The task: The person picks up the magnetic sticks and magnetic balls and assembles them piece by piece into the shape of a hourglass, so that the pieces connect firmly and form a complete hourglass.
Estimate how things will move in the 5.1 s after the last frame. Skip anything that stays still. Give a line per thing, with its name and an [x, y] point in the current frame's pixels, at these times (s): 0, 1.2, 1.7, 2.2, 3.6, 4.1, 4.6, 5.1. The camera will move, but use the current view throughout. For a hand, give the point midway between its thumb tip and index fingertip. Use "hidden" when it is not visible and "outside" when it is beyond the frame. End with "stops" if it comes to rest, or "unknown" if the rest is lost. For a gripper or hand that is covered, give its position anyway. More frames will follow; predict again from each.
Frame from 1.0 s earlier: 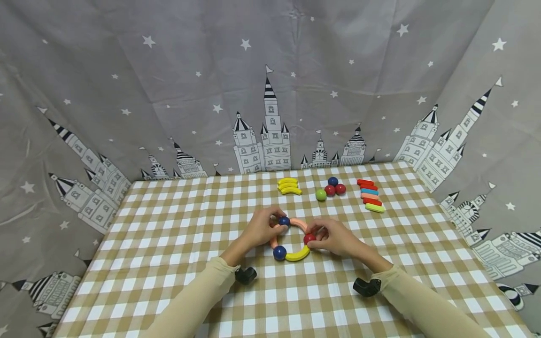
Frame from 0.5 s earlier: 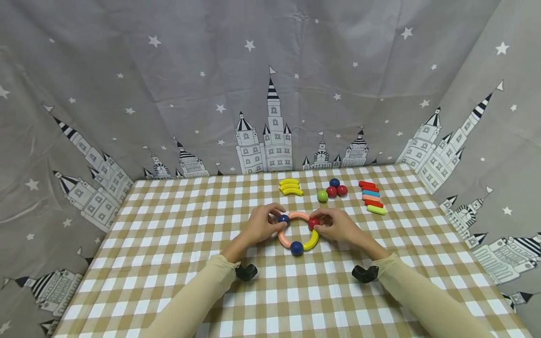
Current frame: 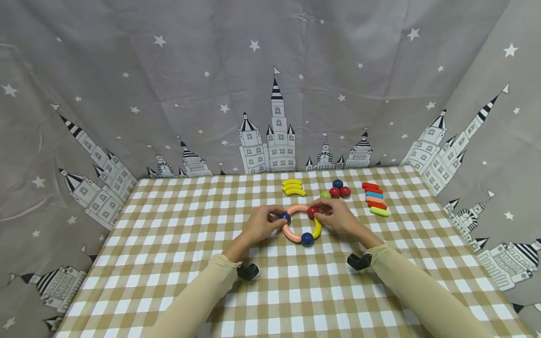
lime green magnetic stick: [380, 211] [378, 212] [375, 216] [369, 214] [314, 202] stops
right hand: [302, 211] [365, 210] [361, 214] [355, 212] [305, 200] [306, 201] [334, 199] [361, 198]

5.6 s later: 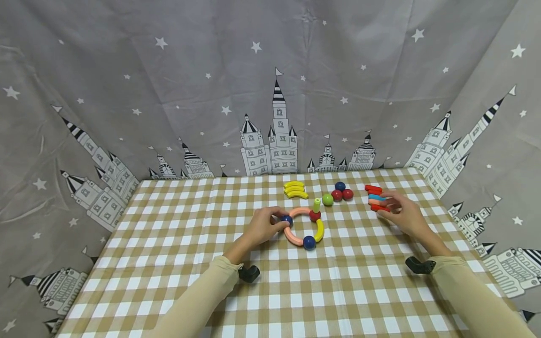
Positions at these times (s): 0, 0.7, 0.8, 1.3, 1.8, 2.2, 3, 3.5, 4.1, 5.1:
lime green magnetic stick: [316, 205] [316, 205] [316, 205] [316, 205] [316, 205] [316, 205] [316, 205] [316, 205] [308, 202] [297, 206]
red magnetic stick: [380, 208] [373, 213] [372, 214] [370, 213] [351, 214] [326, 221] [311, 232] [311, 232] [317, 230] [328, 212]
right hand: [368, 204] [359, 210] [358, 212] [355, 212] [339, 212] [315, 219] [300, 230] [299, 233] [306, 233] [318, 219]

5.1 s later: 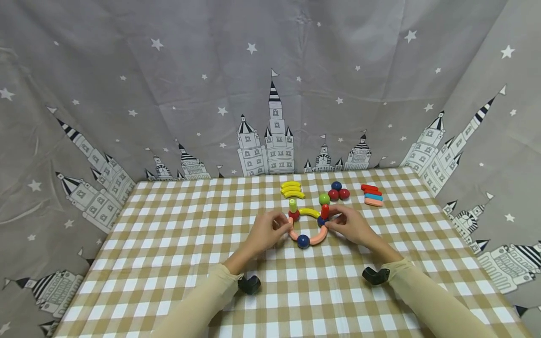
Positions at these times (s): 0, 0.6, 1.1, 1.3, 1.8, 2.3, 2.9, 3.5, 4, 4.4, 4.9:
lime green magnetic stick: [293, 206] [292, 211] [292, 222] stops
red magnetic stick: [325, 211] [321, 208] [316, 205] stops
peach magnetic stick: [374, 202] [374, 202] [374, 202] [374, 202] [374, 202] [372, 202] [363, 208] [362, 208] [351, 212] [336, 220] [323, 233]
right hand: [315, 219] [313, 214] [308, 211] [313, 211] [352, 197] [360, 198] [350, 206] [347, 206] [337, 211] [323, 220] [310, 232]

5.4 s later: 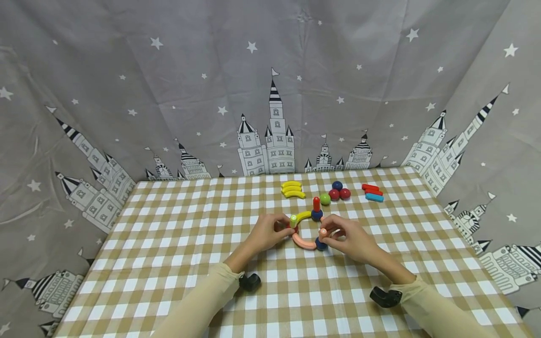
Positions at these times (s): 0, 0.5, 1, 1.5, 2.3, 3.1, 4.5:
red magnetic ball: [345, 193] [345, 193] [345, 193] [345, 193] [345, 194] [345, 195] [333, 215]
right hand: [310, 233] [309, 233] [318, 227] [336, 201] [335, 192] [334, 194] [321, 215]

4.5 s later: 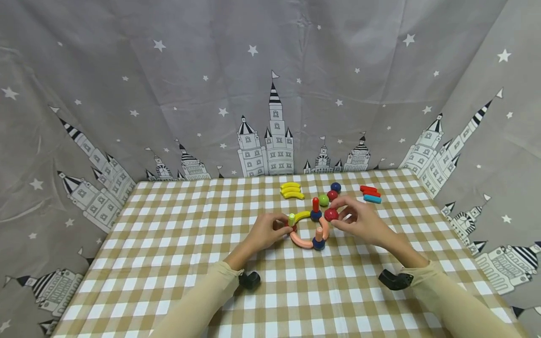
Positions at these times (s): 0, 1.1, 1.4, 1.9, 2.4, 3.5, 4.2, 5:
peach magnetic stick: [319, 234] [319, 234] [319, 234] [319, 234] [317, 232] [313, 231] [299, 232] [299, 232]
red magnetic ball: [331, 215] [321, 224] [321, 224] [321, 224] [315, 219] [307, 218] [298, 217] [298, 217]
right hand: [320, 216] [310, 224] [310, 225] [310, 224] [304, 219] [295, 216] [290, 217] [312, 209]

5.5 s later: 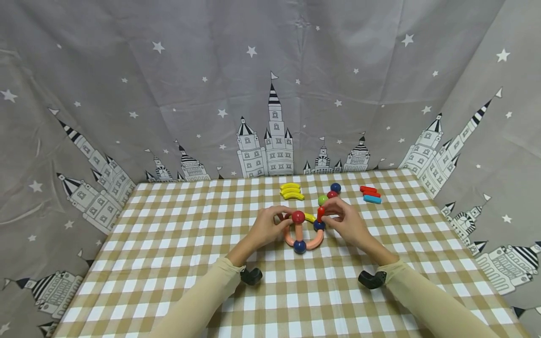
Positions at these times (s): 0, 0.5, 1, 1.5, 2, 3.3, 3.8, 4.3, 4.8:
red magnetic stick: [320, 214] [321, 214] [318, 216] [311, 221] stops
right hand: [312, 212] [311, 212] [307, 214] [299, 220] [299, 221] [346, 202] [361, 196] [358, 197] [353, 199]

